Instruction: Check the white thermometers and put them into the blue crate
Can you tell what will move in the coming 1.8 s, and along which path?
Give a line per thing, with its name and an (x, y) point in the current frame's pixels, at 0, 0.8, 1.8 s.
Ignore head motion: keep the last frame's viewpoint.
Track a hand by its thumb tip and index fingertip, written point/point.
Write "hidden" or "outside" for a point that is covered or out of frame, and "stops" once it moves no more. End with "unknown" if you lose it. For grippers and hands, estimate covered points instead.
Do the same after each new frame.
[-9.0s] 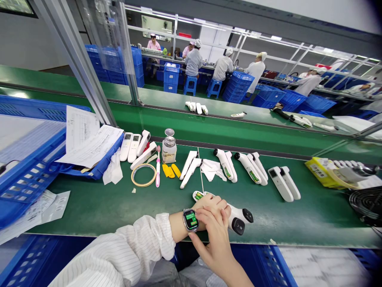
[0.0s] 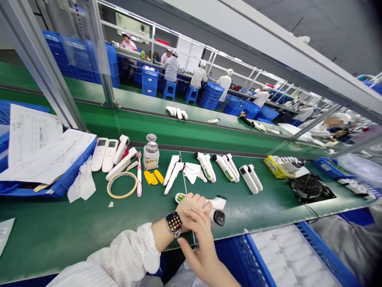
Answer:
white infrared thermometer: (213, 212) (186, 203) (188, 203)
white infrared thermometer: (215, 203) (206, 206) (203, 193)
left hand: (205, 208)/(208, 203) (192, 178)/(195, 185) (186, 178)/(186, 171)
right hand: (187, 238)/(185, 227) (206, 199)/(207, 190) (196, 206)/(200, 189)

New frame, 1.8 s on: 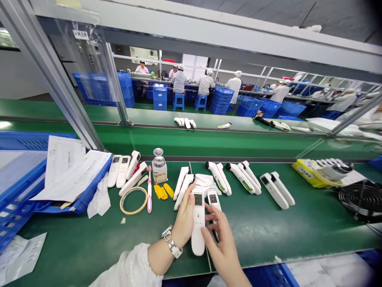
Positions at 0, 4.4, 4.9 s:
white infrared thermometer: (198, 222) (242, 266) (241, 271)
left hand: (194, 194)/(195, 184) (216, 239)/(218, 229) (204, 252)/(192, 231)
right hand: (207, 226)/(210, 205) (187, 271)/(191, 234) (185, 285)/(186, 238)

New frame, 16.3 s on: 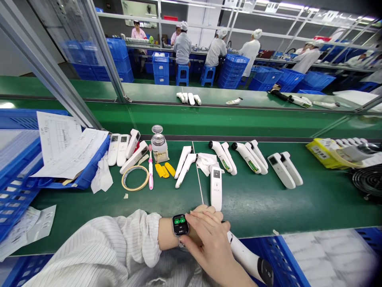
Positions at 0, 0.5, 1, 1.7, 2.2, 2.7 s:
right hand: (184, 234)/(184, 218) (186, 239)/(185, 221) (185, 240)/(184, 223) (188, 238)/(186, 219) (191, 240)/(187, 221) unknown

